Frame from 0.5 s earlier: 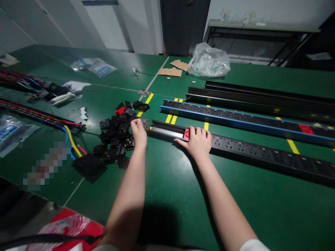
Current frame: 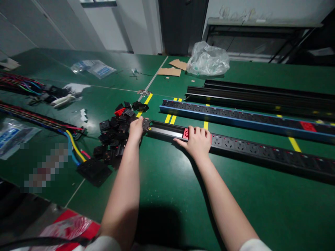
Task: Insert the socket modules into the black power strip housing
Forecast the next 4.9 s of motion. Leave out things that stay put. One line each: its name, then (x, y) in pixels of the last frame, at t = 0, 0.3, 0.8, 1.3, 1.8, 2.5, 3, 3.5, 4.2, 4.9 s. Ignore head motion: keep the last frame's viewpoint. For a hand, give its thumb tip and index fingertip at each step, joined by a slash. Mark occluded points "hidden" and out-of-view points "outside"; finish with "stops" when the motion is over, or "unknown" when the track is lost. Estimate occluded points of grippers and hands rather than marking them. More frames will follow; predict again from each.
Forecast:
black socket module: (146, 124) (147, 124) (156, 128) (176, 130) (177, 133) (178, 132) stops
black socket module: hidden hidden hidden hidden hidden (143, 126) (142, 124) (137, 122) (139, 123) (146, 125)
left hand: (142, 116)/(148, 119) (142, 117)/(148, 119) (156, 124)/(153, 124) (147, 122)/(155, 123) (145, 122)/(147, 120) (152, 126)/(146, 121) (138, 116)/(142, 117) (143, 119)/(137, 118) (144, 120)/(140, 120) (145, 120)/(143, 120)
right hand: (175, 139)/(190, 128) (175, 139)/(190, 128) (175, 139)/(190, 128) (173, 141)/(170, 129) (175, 140)/(178, 127) stops

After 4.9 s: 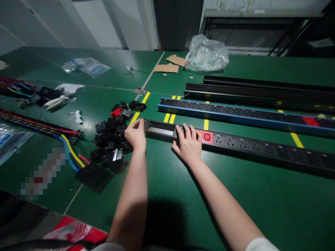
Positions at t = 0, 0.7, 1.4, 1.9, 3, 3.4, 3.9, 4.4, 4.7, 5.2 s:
black power strip housing: (240, 146) (240, 147) (241, 147) (242, 147) (235, 146) (236, 146) (239, 146) (233, 146) stops
black socket module: (144, 125) (145, 125) (162, 128) (171, 128) stops
black socket module: hidden hidden hidden hidden (140, 117) (139, 122) (136, 123) (138, 121) (138, 118) (141, 121)
left hand: (143, 120)/(141, 120) (142, 120)/(140, 120) (158, 123)/(157, 127) (152, 122)/(158, 124) (149, 120)/(146, 117) (142, 125)/(142, 120) (142, 122)/(137, 119) (145, 121)/(136, 117) (140, 115)/(137, 112) (141, 117)/(140, 115)
right hand: (176, 141)/(178, 126) (176, 141)/(178, 126) (176, 141)/(178, 126) (172, 140)/(169, 125) (168, 138)/(168, 125) stops

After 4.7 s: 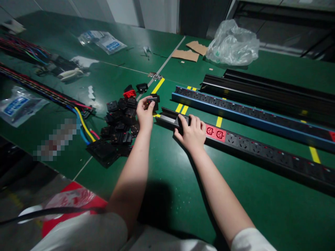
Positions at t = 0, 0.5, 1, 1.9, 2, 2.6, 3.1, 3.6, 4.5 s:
black socket module: (151, 103) (153, 107) (155, 110) (173, 118) (172, 117) (174, 117) (170, 116) (173, 116) (177, 118)
black socket module: (155, 98) (155, 98) (155, 98) (155, 98) (155, 98) (155, 98) (156, 100) (149, 105) (153, 110)
left hand: (154, 100)/(151, 97) (154, 102)/(153, 100) (150, 101)/(157, 104) (168, 114)/(166, 116) (167, 112)/(166, 115) (147, 104)/(149, 98) (160, 101)/(154, 95) (152, 102)/(150, 100) (156, 107)/(155, 102)
right hand: (178, 129)/(181, 115) (177, 128)/(180, 115) (178, 129)/(180, 115) (178, 128)/(181, 115) (178, 128)/(180, 113) (172, 129)/(171, 112) (166, 114)/(177, 112) (169, 116)/(176, 114) (179, 120)/(184, 113)

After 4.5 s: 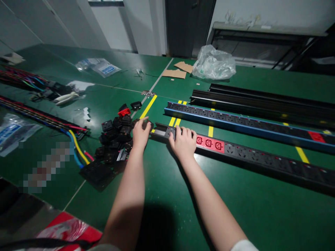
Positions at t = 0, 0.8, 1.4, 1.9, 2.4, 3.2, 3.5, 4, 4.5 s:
black socket module: hidden hidden hidden hidden hidden hidden (194, 139) (213, 145) (213, 145)
black socket module: (148, 125) (153, 127) (162, 130) (163, 131) (162, 130) hidden hidden hidden hidden
left hand: (150, 123)/(149, 118) (149, 122)/(154, 121) (154, 125)/(158, 128) (157, 125)/(159, 126) (143, 126)/(142, 117) (149, 124)/(144, 118) (137, 120)/(138, 115) (150, 122)/(144, 120) (147, 124)/(144, 121)
right hand: (172, 134)/(177, 127) (172, 134)/(177, 127) (172, 134)/(177, 127) (172, 134)/(177, 127) (157, 128)/(167, 125) (166, 130)/(172, 127) (169, 131)/(174, 128) (174, 133)/(175, 130) (180, 134)/(181, 132)

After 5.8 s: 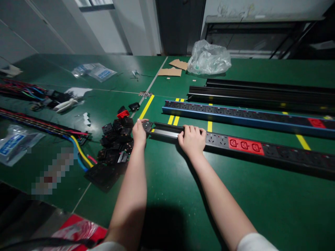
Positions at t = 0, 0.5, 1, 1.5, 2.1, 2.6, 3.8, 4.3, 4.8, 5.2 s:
black socket module: (148, 126) (150, 126) (152, 128) (171, 130) (179, 132) hidden hidden hidden hidden hidden
black socket module: hidden hidden hidden hidden hidden (135, 106) (147, 125) (147, 126) (149, 127) (153, 128)
left hand: (138, 119)/(148, 121) (141, 119)/(149, 119) (149, 121)/(152, 119) (152, 124)/(151, 124) (142, 128)/(139, 121) (143, 115)/(131, 101) (152, 125)/(147, 120) (145, 120)/(147, 119) (140, 117)/(150, 121) (145, 118)/(153, 121)
right hand: (183, 132)/(184, 128) (183, 132)/(184, 128) (183, 132)/(184, 128) (178, 133)/(179, 122) (170, 139)/(173, 129) (170, 139)/(172, 132) (170, 136)/(176, 122) (170, 137)/(176, 123) stops

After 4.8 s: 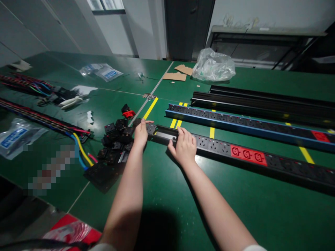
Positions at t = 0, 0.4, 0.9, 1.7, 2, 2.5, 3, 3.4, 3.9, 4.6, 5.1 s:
black socket module: (151, 129) (155, 130) (158, 130) (169, 135) (169, 136) (172, 133) (173, 134) (176, 134) (179, 136) hidden hidden
left hand: (143, 119)/(153, 123) (148, 120)/(156, 124) (162, 129)/(156, 124) (166, 131)/(168, 133) (161, 128)/(165, 130) (141, 127)/(143, 119) (150, 126)/(146, 121) (149, 122)/(144, 118) (142, 119)/(143, 116) (138, 120)/(149, 124) (139, 119)/(152, 123)
right hand: (172, 140)/(178, 128) (172, 141)/(177, 130) (172, 141)/(177, 130) (172, 141)/(174, 128) (169, 141)/(170, 130) (168, 133)/(174, 130) (171, 134)/(176, 131) (174, 134)/(178, 132) (178, 136)/(180, 133) (182, 137)/(181, 129) (181, 137)/(181, 130)

